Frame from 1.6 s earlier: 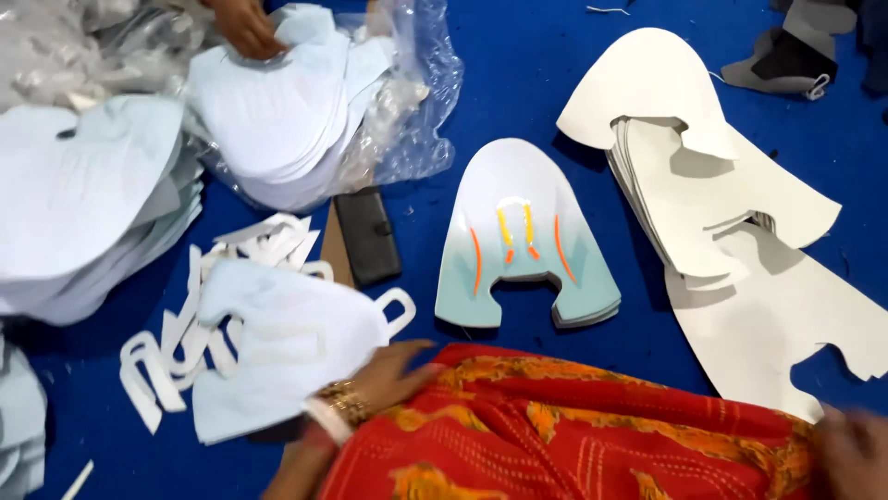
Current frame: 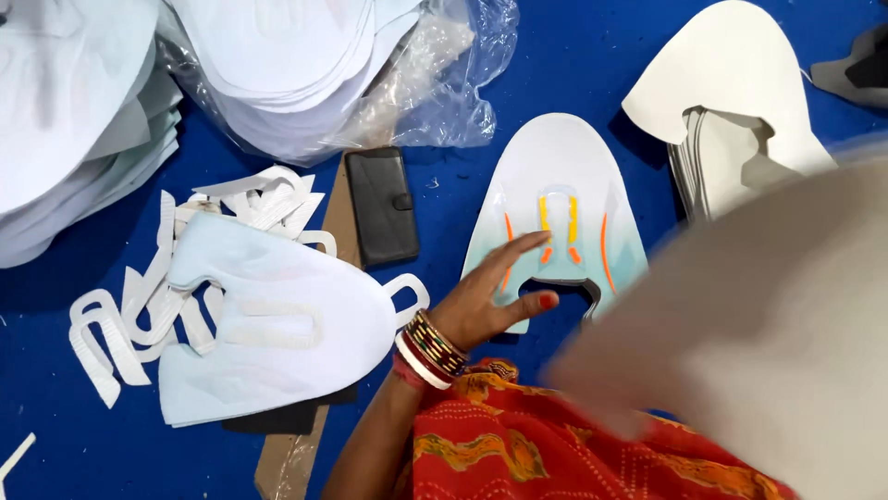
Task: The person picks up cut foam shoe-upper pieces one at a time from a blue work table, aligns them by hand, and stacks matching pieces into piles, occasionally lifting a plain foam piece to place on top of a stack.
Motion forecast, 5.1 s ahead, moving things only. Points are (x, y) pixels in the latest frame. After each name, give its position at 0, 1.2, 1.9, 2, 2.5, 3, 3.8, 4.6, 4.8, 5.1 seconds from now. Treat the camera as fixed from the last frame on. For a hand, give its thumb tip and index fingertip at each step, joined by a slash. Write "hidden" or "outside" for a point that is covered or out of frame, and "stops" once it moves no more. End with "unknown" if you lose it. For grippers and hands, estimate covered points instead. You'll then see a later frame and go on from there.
plain cream foam shoe-upper piece: (756, 333) (543, 216) (527, 251) stops
white-blue shoe upper with orange stripes: (277, 322) (277, 322) (277, 322) (277, 322) (277, 322) (277, 322) (273, 337) (265, 334) stops
left hand: (542, 296)/(537, 237) (528, 304)/(481, 212) (382, 386)/(375, 370) (383, 382)/(376, 372) (394, 357)/(379, 354) (390, 359)/(384, 361) (386, 362)/(379, 365) (338, 364)/(327, 366) (339, 364)/(325, 367) (284, 365)/(271, 371)
right hand: (831, 255)/(832, 248) (585, 312)/(631, 239) (419, 384)/(408, 366) (414, 394)/(403, 374) (415, 398)/(408, 376) (413, 399)/(401, 362) (409, 399)/(393, 357) (402, 396)/(389, 370) (376, 422)/(359, 372) (376, 431)/(357, 375)

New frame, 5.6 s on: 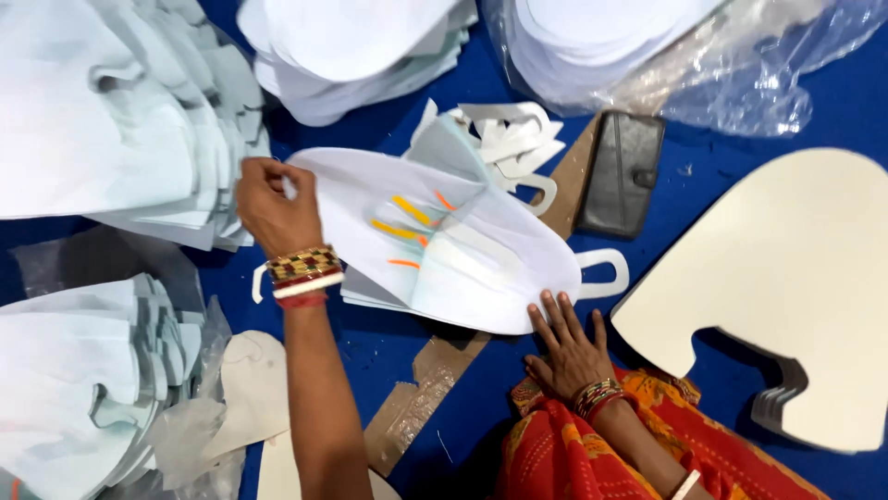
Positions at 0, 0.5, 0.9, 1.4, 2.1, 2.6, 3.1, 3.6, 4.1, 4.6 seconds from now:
white-blue shoe upper with orange stripes: (388, 215) (171, 97) outside outside (862, 328) (816, 288) (804, 285) stops
left hand: (290, 169)/(282, 176) outside outside outside (708, 299)/(727, 264) (719, 295)/(712, 234) (719, 312)/(709, 235) (715, 309)/(703, 229) stops
right hand: (526, 359)/(531, 306) (524, 361)/(528, 310) (526, 336)/(522, 303) outside outside (883, 367)/outside (842, 359)/(884, 341) (821, 356)/(887, 336) (815, 358)/outside (833, 429)/outside

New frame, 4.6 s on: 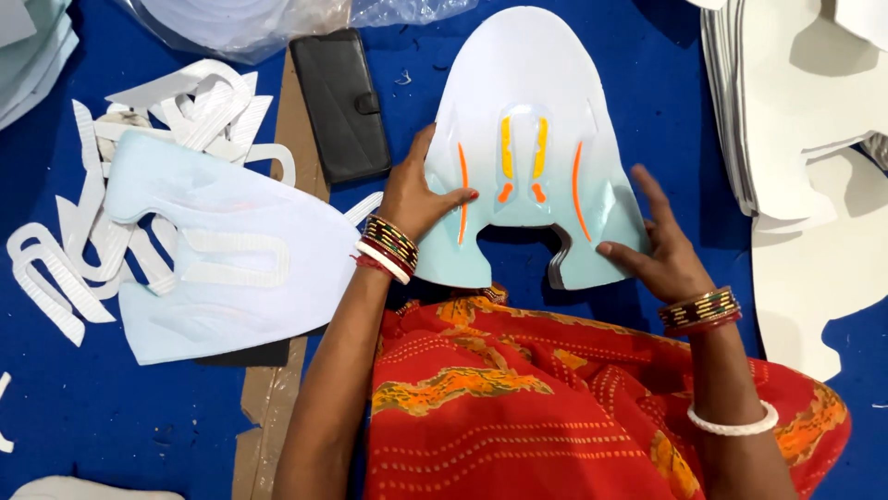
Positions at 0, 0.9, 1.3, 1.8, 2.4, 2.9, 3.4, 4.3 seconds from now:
left hand: (477, 197)/(441, 122) (478, 197)/(439, 120) (478, 197)/(439, 122) (479, 191)/(441, 118) (477, 194)/(440, 120) (476, 195)/(439, 120) (472, 203)/(435, 124) (439, 261)/(434, 240)
right hand: (597, 253)/(641, 168) (598, 255)/(594, 238) (592, 256)/(589, 239) (595, 259)/(592, 239) (595, 256)/(591, 236) (600, 264)/(636, 257) (500, 186)/(521, 128) (495, 185)/(513, 131)

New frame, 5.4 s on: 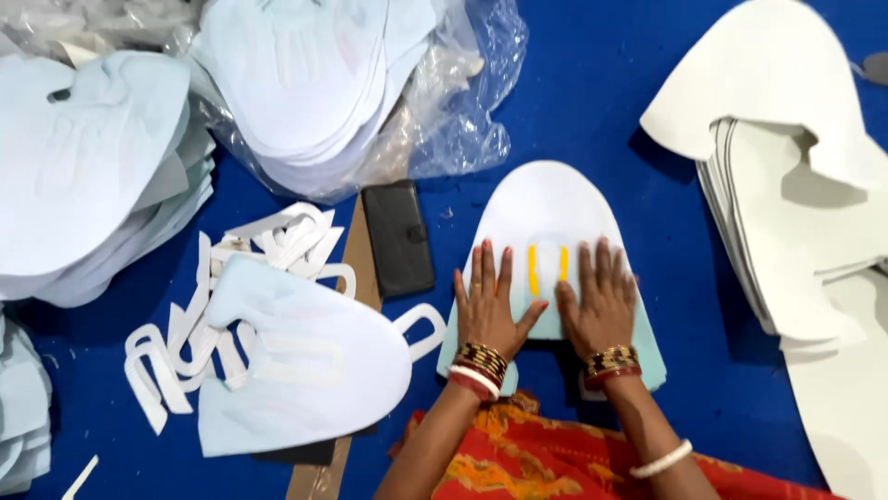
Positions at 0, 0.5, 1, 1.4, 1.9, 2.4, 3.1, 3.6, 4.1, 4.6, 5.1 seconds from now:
plain cream foam shoe-upper piece: (846, 396) (846, 396) (846, 396) (846, 396) (846, 396) outside (751, 323) (532, 268) (530, 276) (521, 273) (521, 273)
white-blue shoe upper with orange stripes: (298, 358) (298, 358) (298, 358) (298, 358) (298, 358) (298, 358) (298, 358) (298, 358) (298, 358) (298, 358) (256, 355)
left hand: (545, 302)/(503, 249) (546, 304)/(523, 248) (546, 317)/(518, 264) (533, 298)/(505, 247) (518, 307)/(520, 242) (520, 310)/(528, 243) (633, 391)/(641, 324) (465, 285)/(451, 262) (474, 345)/(432, 299) (365, 411)/(355, 399) (357, 397)/(354, 398)
right hand: (556, 288)/(575, 247) (549, 220)/(558, 178) (502, 198)/(512, 156) (556, 311)/(599, 278) (561, 319)/(576, 283) (756, 368)/(774, 359) (644, 424)/(655, 403) (614, 321)/(637, 294) (629, 333)/(650, 314) (439, 380)/(432, 363) (379, 403)/(385, 398)

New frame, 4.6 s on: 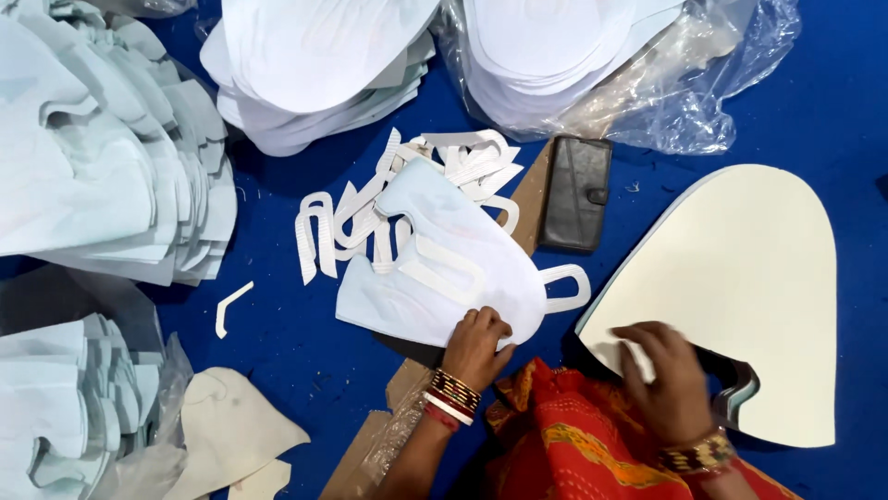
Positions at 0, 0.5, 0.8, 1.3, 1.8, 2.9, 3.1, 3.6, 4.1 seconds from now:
white-blue shoe upper with orange stripes: (440, 264) (451, 258) (451, 257) (440, 252) (442, 254) (256, 170) (124, 130) (306, 36) (719, 279)
left hand: (510, 349)/(505, 334) (512, 333)/(507, 332) (510, 332)/(506, 328) (445, 268)/(440, 269) (494, 294)/(498, 281) (82, 123)/(84, 106) outside outside (723, 253)/(854, 122)
right hand: (621, 348)/(620, 329) (525, 347)/(528, 347) (523, 338)/(521, 343) (522, 345)/(524, 349) (497, 354)/(515, 304) (505, 368)/(515, 314) (507, 370)/(518, 318) (503, 359)/(504, 324) (801, 332)/outside

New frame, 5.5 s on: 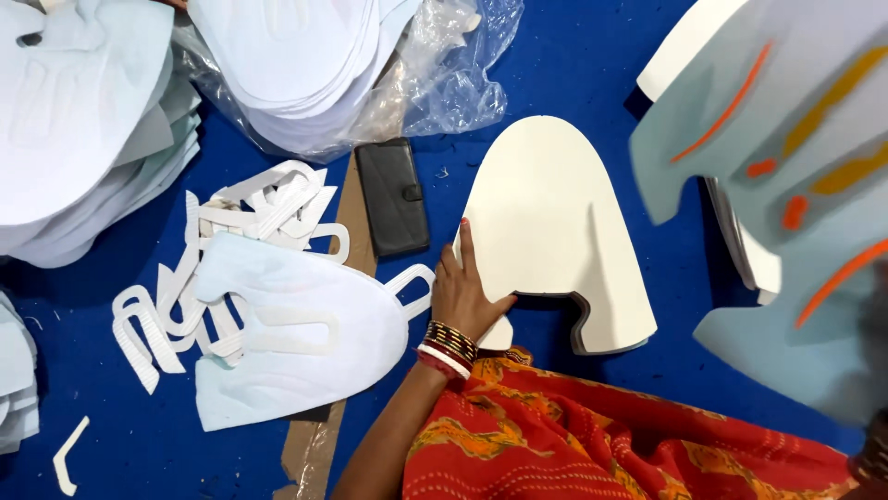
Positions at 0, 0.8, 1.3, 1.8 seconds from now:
white-blue shoe upper with orange stripes: hidden (567, 217) (539, 219) (538, 222)
left hand: (515, 300)/(458, 219) (484, 263)/(478, 239) (475, 268)/(461, 247) (477, 266)/(464, 246)

